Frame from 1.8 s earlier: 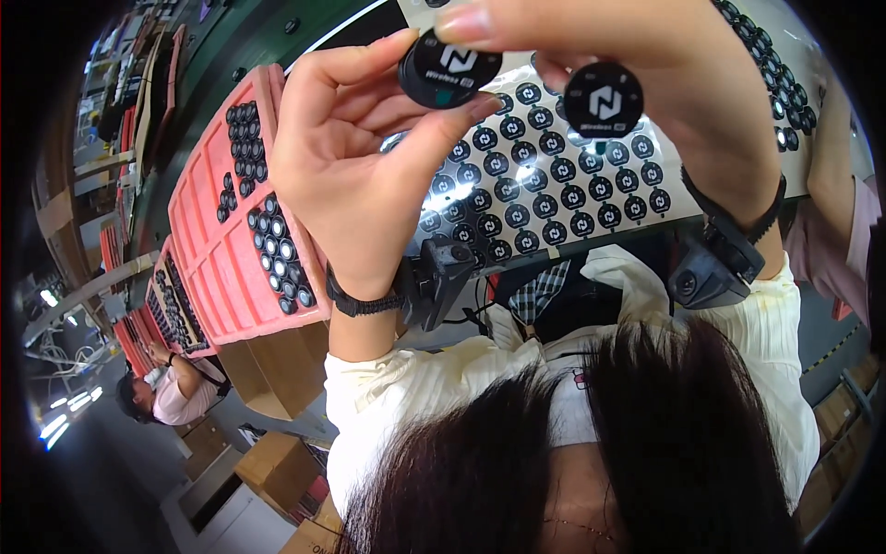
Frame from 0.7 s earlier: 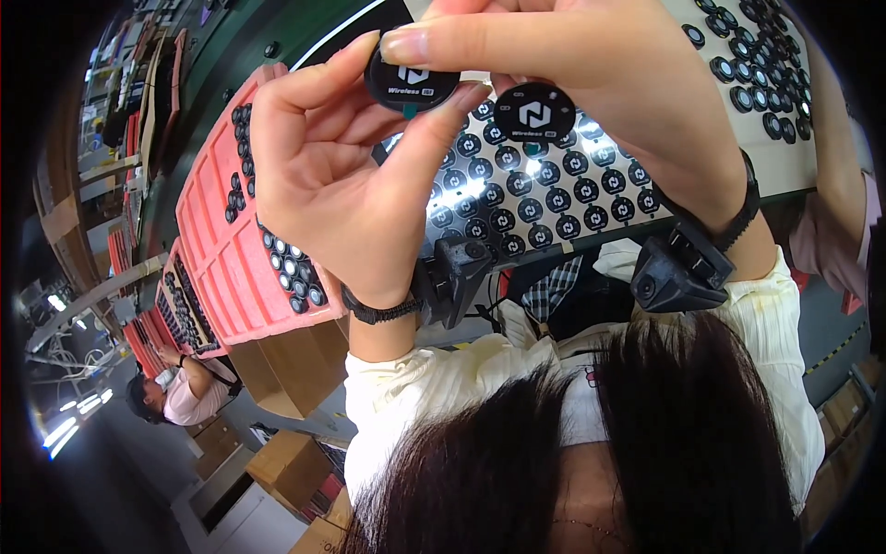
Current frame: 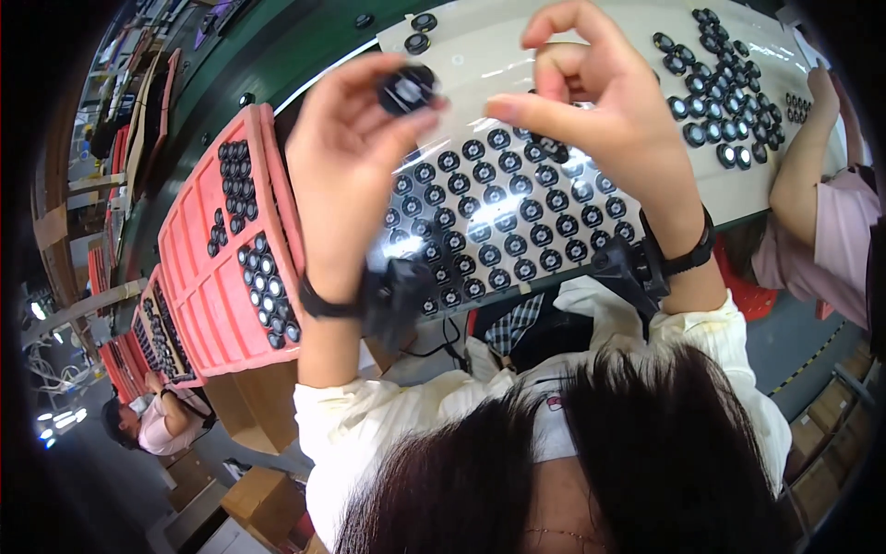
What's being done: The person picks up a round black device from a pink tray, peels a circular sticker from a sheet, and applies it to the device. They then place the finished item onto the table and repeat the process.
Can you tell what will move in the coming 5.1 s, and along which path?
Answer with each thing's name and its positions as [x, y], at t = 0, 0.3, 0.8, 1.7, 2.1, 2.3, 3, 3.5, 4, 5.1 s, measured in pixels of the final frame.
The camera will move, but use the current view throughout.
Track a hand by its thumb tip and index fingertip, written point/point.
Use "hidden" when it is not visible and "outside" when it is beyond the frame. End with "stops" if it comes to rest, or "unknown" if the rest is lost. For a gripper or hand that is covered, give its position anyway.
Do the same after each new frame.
round black device: [407, 90] [372, 53] [380, 83] [421, 213] [416, 215] [417, 207] [387, 276] hidden hidden hidden
round black device: [424, 22] [424, 22] [424, 6] [524, 200] [540, 215] [536, 207] [427, 287] [293, 253] [214, 199] hidden
round black logo sticker: [548, 141] [567, 77] [583, 77] [502, 157] [502, 159] [492, 156] [453, 218] [330, 217] hidden hidden
left hand: [431, 110]/[401, 69] [404, 23]/[394, 31] [424, 16]/[410, 2] [501, 180]/[452, 117] [500, 186]/[456, 121] [504, 187]/[458, 120] [474, 241]/[421, 177] [331, 233]/[321, 192] [215, 204]/[216, 182] [202, 212]/[198, 206]
right hand: [498, 122]/[526, 65] [575, 84]/[584, 33] [595, 83]/[617, 32] [538, 126]/[514, 28] [598, 111]/[569, 32] [555, 101]/[531, 26] [466, 188]/[424, 155] [483, 198]/[452, 175] [619, 150]/[596, 135] [611, 146]/[591, 136]

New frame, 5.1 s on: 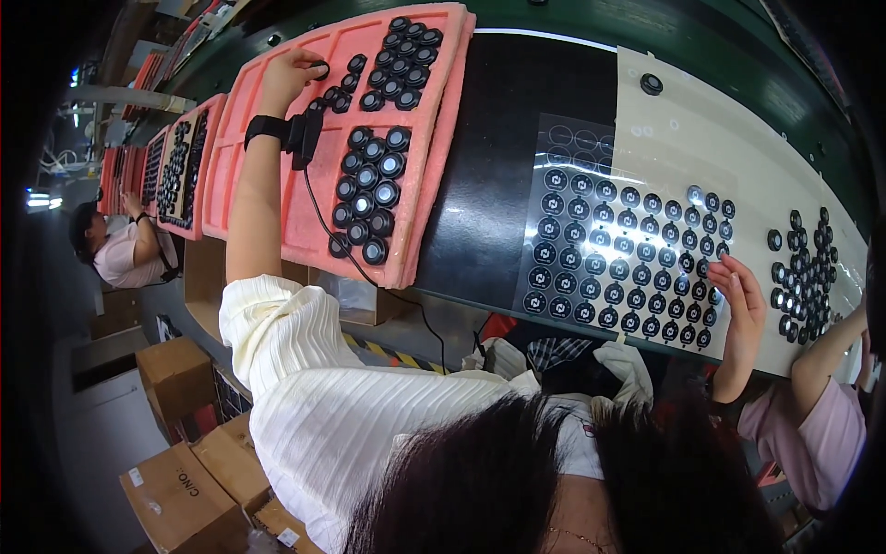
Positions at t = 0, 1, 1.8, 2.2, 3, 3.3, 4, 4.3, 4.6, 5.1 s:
round black device: [651, 84] [651, 84] [651, 84] [651, 84] [662, 87] [679, 82] [781, 284] [780, 287] [784, 284] [766, 286]
round black logo sticker: hidden hidden hidden [697, 196] [750, 203] [764, 218] [771, 272] [765, 269] [766, 263] [743, 268]
round black logo sticker: hidden hidden [678, 187] [711, 201] [771, 232] [779, 254] [787, 313] [788, 321] [787, 317] hidden
left hand: [318, 67]/[316, 59] [322, 75]/[333, 69] [656, 192]/[678, 159] [650, 201]/[687, 167] [661, 102]/[655, 62] [672, 90]/[657, 66] [742, 277]/[765, 235] [740, 279]/[767, 239] [746, 267]/[772, 222] [735, 285]/[755, 240]
right hand: [735, 274]/[723, 255] [750, 289]/[742, 269] [678, 175]/[686, 169] [702, 187]/[704, 179] [756, 207]/[755, 206] [771, 222]/[771, 216] [787, 263]/[778, 268] [793, 272]/[782, 279] [790, 265]/[782, 272] [757, 267]/[765, 250]

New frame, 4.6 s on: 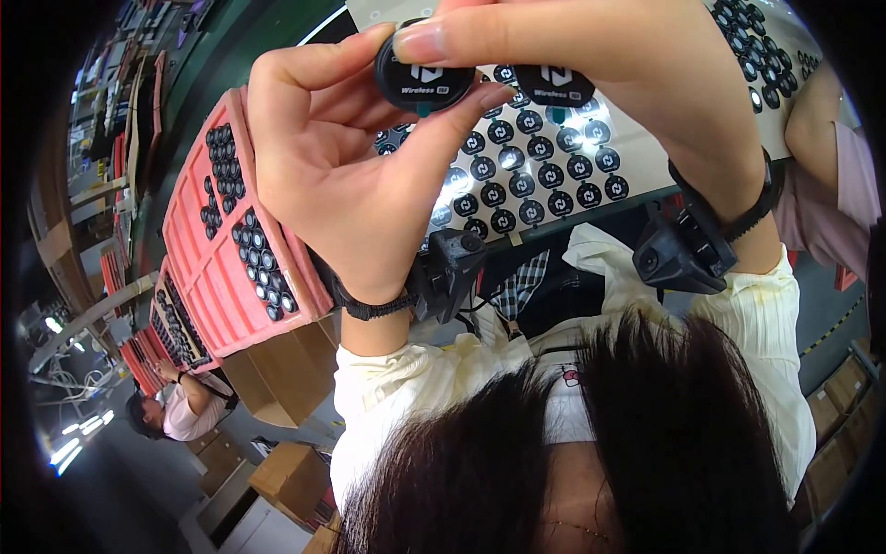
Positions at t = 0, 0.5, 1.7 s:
round black device: [422, 68] [433, 95] hidden
round black device: [626, 9] [626, 9] [593, 15]
round black logo sticker: [425, 68] [425, 103] hidden
round black logo sticker: [555, 78] hidden [689, 99]
left hand: [463, 87]/[366, 36] [479, 117]/[379, 74] [606, 31]/[600, 7]
right hand: [412, 38]/[457, 46] [432, 82]/[453, 46] [703, 104]/[717, 59]

